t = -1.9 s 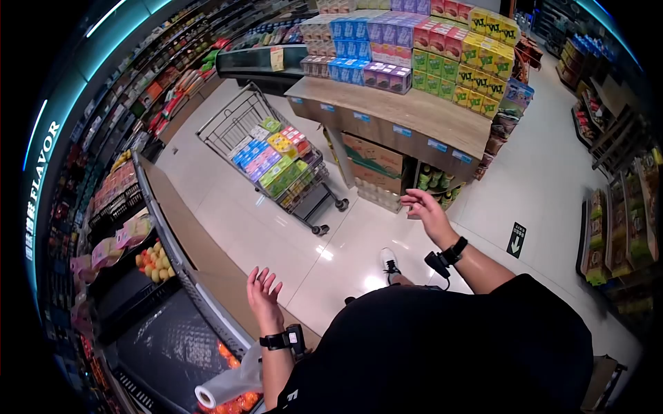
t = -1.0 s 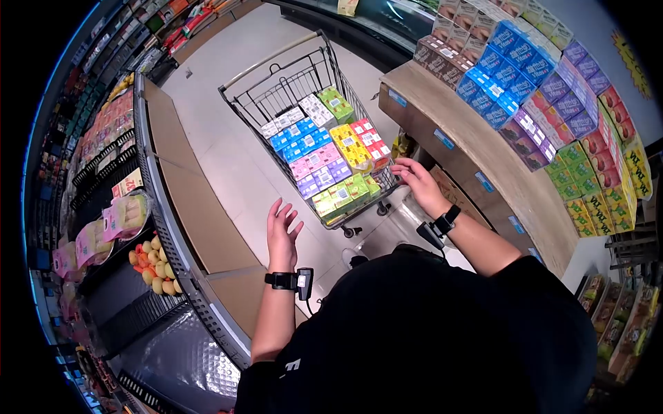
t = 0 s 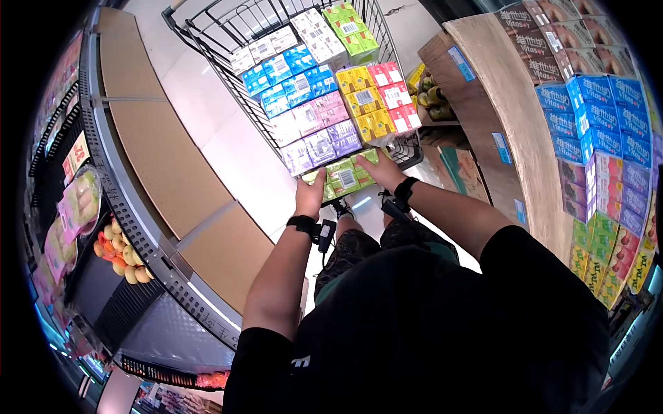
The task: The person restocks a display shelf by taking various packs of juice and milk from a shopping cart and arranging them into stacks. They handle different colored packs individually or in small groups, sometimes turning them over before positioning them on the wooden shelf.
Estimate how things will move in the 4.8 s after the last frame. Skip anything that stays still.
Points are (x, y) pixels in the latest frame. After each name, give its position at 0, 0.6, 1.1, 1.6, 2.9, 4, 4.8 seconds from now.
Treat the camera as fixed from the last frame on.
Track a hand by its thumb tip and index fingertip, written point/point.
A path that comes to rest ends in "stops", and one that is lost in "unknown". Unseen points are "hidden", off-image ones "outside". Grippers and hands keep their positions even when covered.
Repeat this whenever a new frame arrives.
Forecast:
green juice carton multipack: (344, 177) (496, 222) (570, 284) (571, 273) (581, 236) stops
left hand: (321, 167)/(313, 166) (493, 212)/(480, 192) (579, 281)/(571, 268) (579, 268)/(574, 255) (583, 190)/(575, 185) (300, 141)/(294, 140) (379, 76)/(354, 72)
right hand: (358, 156)/(368, 146) (531, 234)/(519, 221) (578, 298)/(573, 286) (577, 287)/(572, 277) (601, 268)/(600, 264) (406, 118)/(400, 130) (397, 111)/(379, 110)

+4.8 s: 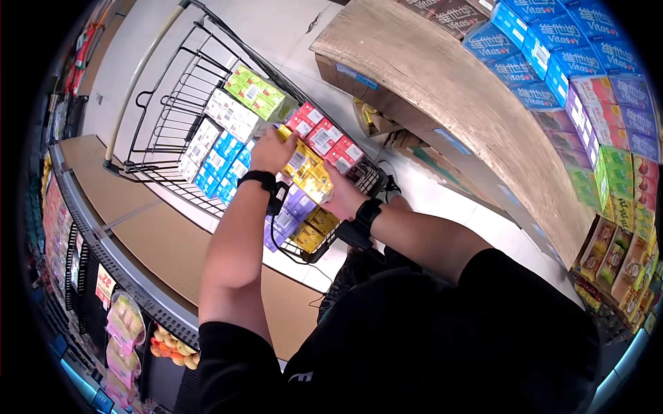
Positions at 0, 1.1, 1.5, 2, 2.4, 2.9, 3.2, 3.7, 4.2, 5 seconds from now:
yellow lemon tea multipack: (304, 166) (585, 255) (593, 258) (603, 229) (603, 219) stops
left hand: (294, 130)/(274, 135) (580, 257)/(591, 226) (588, 259)/(595, 243) (601, 233)/(615, 223) (602, 223)/(619, 212) (593, 230)/(608, 218) (565, 232)/(580, 217) (309, 274)/(302, 249) (255, 283)/(256, 265) (280, 234)/(242, 225)
right hand: (325, 158)/(314, 161) (602, 270)/(584, 273) (603, 268)/(593, 273) (610, 240)/(602, 240) (612, 231)/(604, 231) (604, 240)/(612, 228) (603, 238)/(610, 227) (566, 245)/(566, 238) (401, 236)/(394, 217) (281, 194)/(294, 181)

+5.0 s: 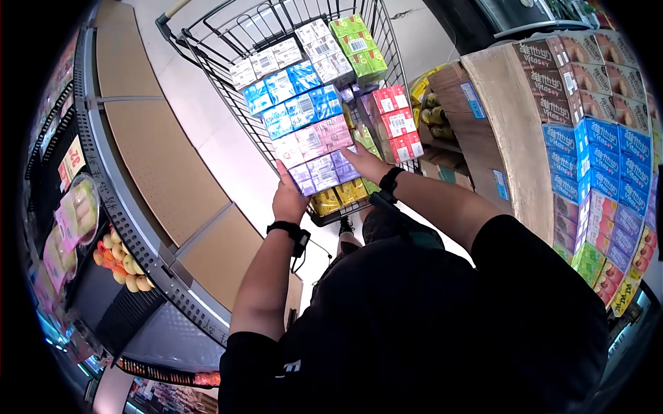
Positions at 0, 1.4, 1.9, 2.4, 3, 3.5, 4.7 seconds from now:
lavender soy milk multipack: (325, 171) (517, 312) (543, 287) (557, 247) (560, 230) stops
left hand: (310, 186)/(276, 159) (503, 321)/(535, 301) (539, 293)/(562, 271) (551, 250)/(568, 227) (559, 231)/(575, 206) (505, 212)/(504, 197) (296, 153)/(284, 153)
right hand: (339, 150)/(346, 143) (541, 331)/(530, 316) (559, 309)/(550, 295) (567, 275)/(566, 262) (569, 261)/(563, 252) (542, 267)/(537, 263) (346, 121)/(346, 125)

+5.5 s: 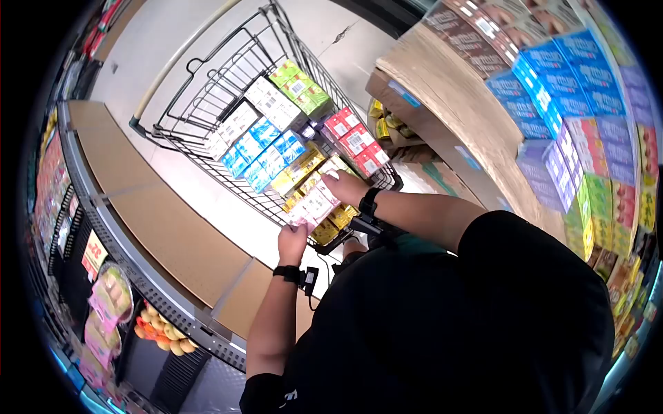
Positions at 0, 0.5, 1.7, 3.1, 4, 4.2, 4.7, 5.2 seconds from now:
pink milk carton multipack: (316, 204) (408, 209) (558, 236) (587, 159) stops
left hand: (303, 222)/(299, 230) (387, 229)/(380, 216) (561, 239)/(557, 220) (581, 159)/(581, 139) (465, 181)/(457, 163) (382, 229)/(372, 202) (283, 216)/(287, 202) (332, 120)/(325, 113)
right hand: (321, 174)/(334, 176) (463, 202)/(449, 197) (572, 255)/(562, 249) (598, 190)/(607, 179) (568, 223)/(564, 214) (537, 221)/(528, 212) (416, 178)/(402, 175) (383, 159)/(375, 164)

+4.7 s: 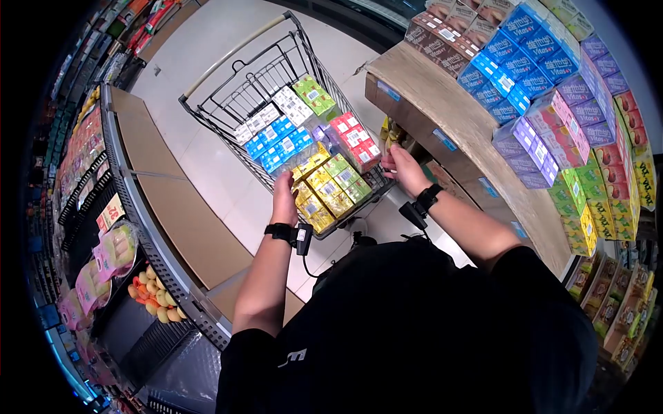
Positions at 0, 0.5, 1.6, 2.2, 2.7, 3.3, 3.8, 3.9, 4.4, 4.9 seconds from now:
red juice carton multipack: (354, 140) (356, 142) (436, 178) (559, 257) (573, 245) stops
left hand: (285, 170)/(291, 167) (337, 119)/(334, 116) (414, 186)/(418, 155) (551, 262)/(564, 235) (571, 250)/(579, 231) (546, 212)/(539, 196) (276, 196)/(292, 177) (252, 198)/(269, 182) (259, 167)/(267, 172) (267, 164)/(272, 162)
right hand: (391, 143)/(384, 147) (376, 150)/(372, 159) (469, 185)/(454, 185) (580, 268)/(569, 262) (585, 258)/(580, 252) (583, 243)/(588, 233) (436, 159)/(413, 147) (397, 148)/(376, 144) (330, 110)/(327, 125) (296, 132)/(305, 127)

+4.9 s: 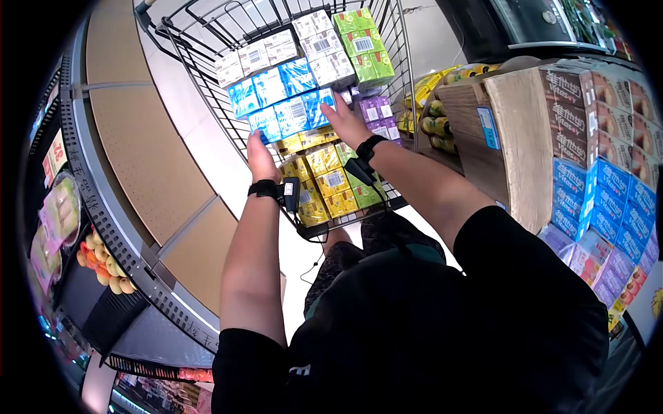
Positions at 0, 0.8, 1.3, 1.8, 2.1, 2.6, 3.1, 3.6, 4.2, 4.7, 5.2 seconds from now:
blue Vitasoy multipack: (293, 116) (357, 172) (501, 294) (529, 319) (548, 310) (607, 242) (607, 209) (608, 219) stops
left hand: (255, 129)/(262, 123) (321, 183)/(322, 164) (504, 307)/(493, 278) (550, 331)/(539, 308) (566, 326)/(558, 303) (622, 255)/(623, 222) (615, 213)/(616, 184) (612, 219)/(614, 186) (562, 331)/(554, 316) (383, 413)/(413, 353) (221, 228)/(250, 205)
right hand: (318, 104)/(332, 89) (402, 173)/(420, 148) (526, 323)/(522, 303) (547, 343)/(534, 328) (563, 337)/(553, 319) (611, 293)/(613, 275) (613, 256)/(622, 255) (604, 292)/(613, 283) (584, 340)/(586, 326) (552, 353)/(540, 307) unknown

